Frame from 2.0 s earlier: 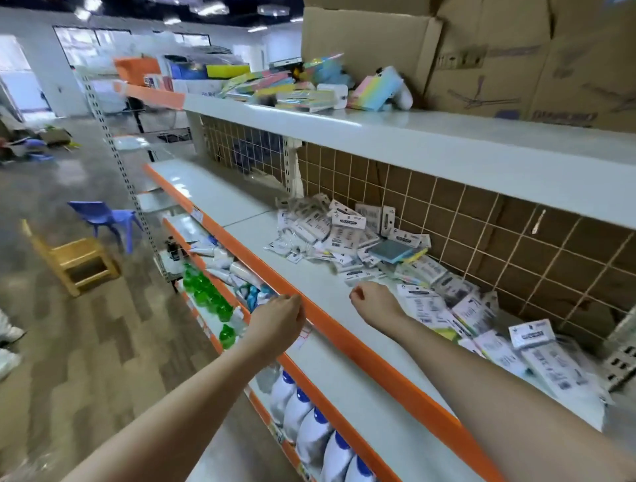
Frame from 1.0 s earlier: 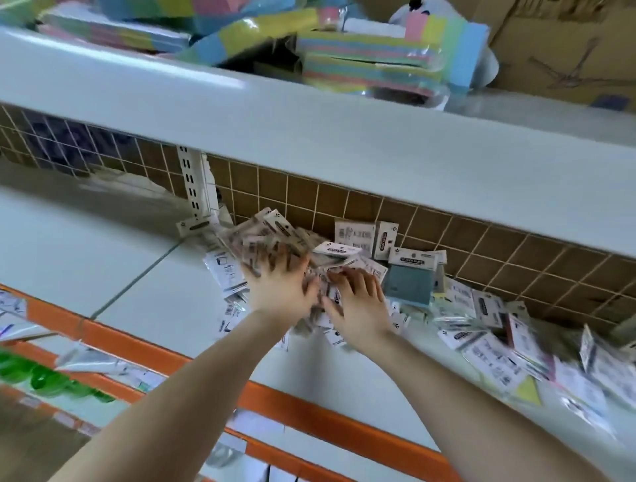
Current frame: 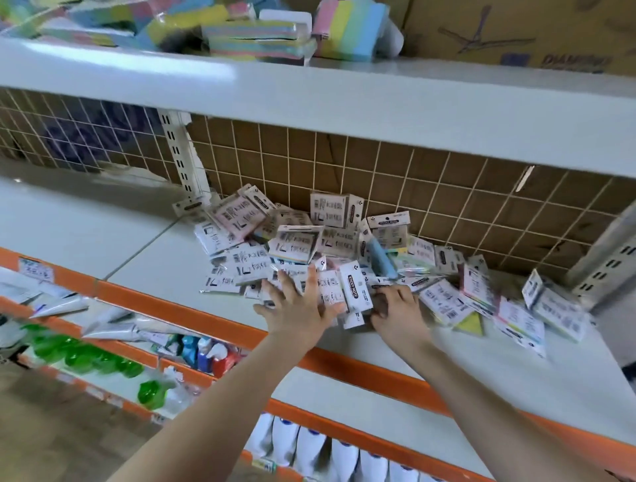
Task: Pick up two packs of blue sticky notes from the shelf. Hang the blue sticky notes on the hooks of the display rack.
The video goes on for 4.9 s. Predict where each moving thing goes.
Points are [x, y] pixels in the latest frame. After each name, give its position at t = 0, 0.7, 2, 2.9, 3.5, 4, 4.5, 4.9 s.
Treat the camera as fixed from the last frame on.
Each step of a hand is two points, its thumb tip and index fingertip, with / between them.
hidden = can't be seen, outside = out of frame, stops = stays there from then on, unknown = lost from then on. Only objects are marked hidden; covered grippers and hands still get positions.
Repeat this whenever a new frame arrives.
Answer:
blue sticky note pack: [381, 258] [421, 311] [494, 321] hidden hidden hidden outside outside
blue sticky note pack: hidden [369, 323] [421, 288] hidden hidden hidden hidden hidden
left hand: [341, 301]/[310, 261] [379, 297]/[348, 290] [426, 260]/[421, 262] unknown
right hand: [378, 316]/[380, 291] [435, 291]/[435, 283] [528, 300]/[532, 286] unknown

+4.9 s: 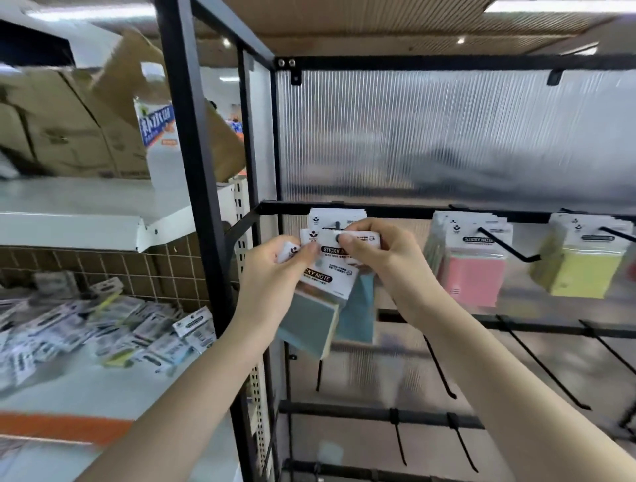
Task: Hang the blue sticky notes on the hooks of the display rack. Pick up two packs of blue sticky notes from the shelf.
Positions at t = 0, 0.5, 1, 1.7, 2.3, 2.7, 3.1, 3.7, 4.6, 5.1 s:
blue sticky note pack: [350, 290] [342, 272] [336, 253] hidden hidden hidden hidden hidden hidden hidden
blue sticky note pack: [314, 303] [313, 296] [319, 300] [337, 292] [338, 260] stops
left hand: [315, 239]/[317, 255] [314, 237]/[306, 250] [311, 248]/[310, 257] [330, 234]/[331, 238] [334, 218]/[306, 219] [324, 230]/[303, 233] [310, 335]/[308, 326] [70, 479]/[91, 467] outside outside
right hand: [337, 233]/[342, 237] [341, 231]/[350, 232] [344, 220]/[356, 218] [344, 243]/[345, 239] [344, 235]/[357, 210] [350, 238]/[367, 217] [357, 330]/[352, 336] [104, 440]/[115, 441] outside outside/[28, 356]

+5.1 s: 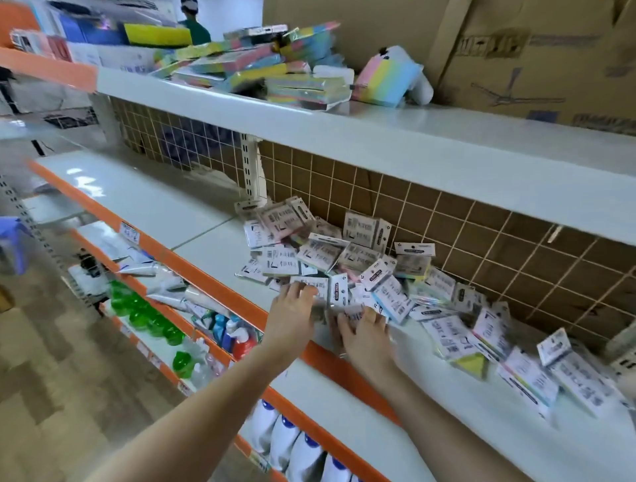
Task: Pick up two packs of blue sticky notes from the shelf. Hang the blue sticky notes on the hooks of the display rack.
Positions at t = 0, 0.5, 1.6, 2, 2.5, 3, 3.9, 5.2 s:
blue sticky note pack: hidden hidden [363, 315] [371, 307] [495, 378] outside hidden hidden
blue sticky note pack: hidden hidden [434, 362] [426, 359] [579, 464] hidden hidden hidden
left hand: [304, 311]/[312, 282] [307, 298]/[320, 283] [372, 295]/[360, 301] [377, 286]/[364, 287] [513, 350]/[521, 326] outside unknown
right hand: [339, 315]/[365, 312] [336, 309]/[374, 304] [442, 343]/[458, 322] [441, 330]/[444, 341] [625, 446]/[627, 449] unknown

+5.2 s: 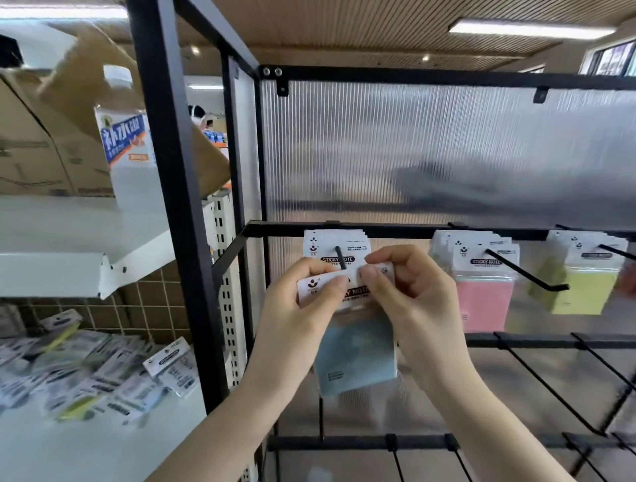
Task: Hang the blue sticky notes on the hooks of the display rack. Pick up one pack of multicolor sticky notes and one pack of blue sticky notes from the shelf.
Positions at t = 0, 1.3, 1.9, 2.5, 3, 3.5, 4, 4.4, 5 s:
blue sticky note pack: [350, 326] [340, 290] hidden hidden hidden hidden hidden hidden hidden
blue sticky note pack: [354, 333] [338, 295] [339, 290] stops
left hand: [347, 275]/[350, 277] [344, 239]/[309, 250] [296, 392]/[302, 397] outside outside outside outside outside outside
right hand: [360, 266]/[364, 266] [344, 261]/[361, 235] [352, 365]/[343, 375] outside outside outside/[4, 369] outside/[6, 379] outside outside

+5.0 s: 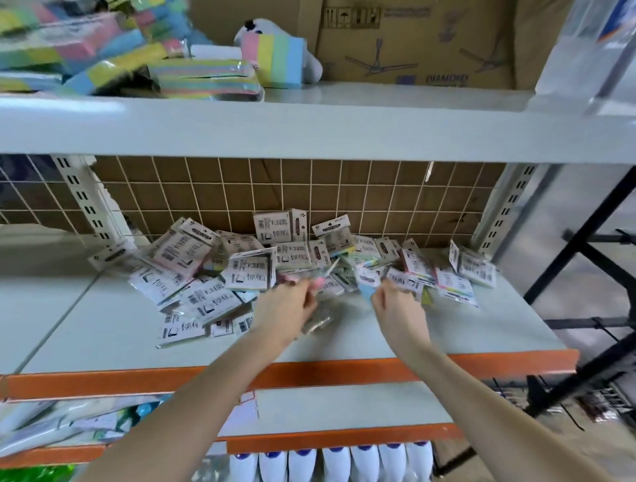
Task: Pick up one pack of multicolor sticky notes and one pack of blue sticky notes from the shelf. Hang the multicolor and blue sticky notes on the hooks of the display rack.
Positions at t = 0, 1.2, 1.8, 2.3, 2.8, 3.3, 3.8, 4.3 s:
multicolor sticky note pack: [314, 303] [524, 326] outside outside outside outside outside outside
blue sticky note pack: [370, 282] [610, 359] outside outside outside outside outside outside
left hand: [315, 290]/[307, 287] [526, 307]/[530, 314] outside outside outside outside outside outside
right hand: [379, 291]/[379, 301] outside/[618, 342] outside outside outside outside outside outside

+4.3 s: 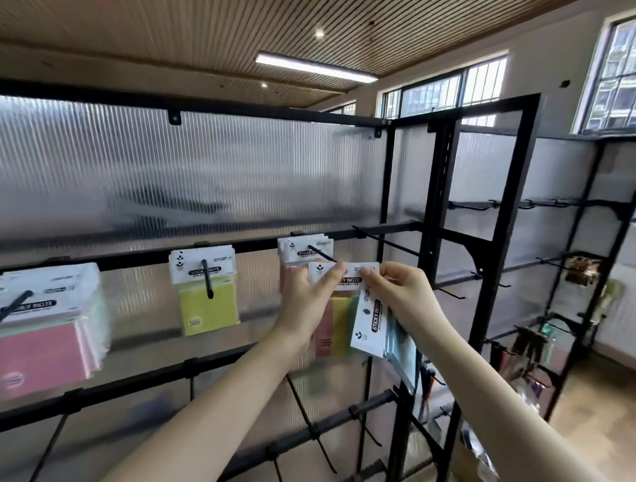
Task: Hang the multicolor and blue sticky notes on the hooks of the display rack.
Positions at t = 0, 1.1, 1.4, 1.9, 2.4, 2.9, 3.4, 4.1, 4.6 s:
multicolor sticky note pack: [338, 312] [318, 281] [306, 275] [310, 275] [310, 275] hidden hidden hidden hidden
blue sticky note pack: [386, 335] [367, 298] [357, 295] [373, 338] [207, 450] hidden outside outside outside
left hand: [345, 261]/[347, 272] [317, 253]/[305, 256] [303, 247]/[286, 253] [291, 297]/[290, 307] [163, 426]/[171, 414] outside outside outside outside
right hand: [361, 269]/[366, 290] [333, 251]/[340, 269] [322, 248]/[328, 256] [336, 292]/[348, 301] [183, 345]/[187, 360] outside outside outside outside

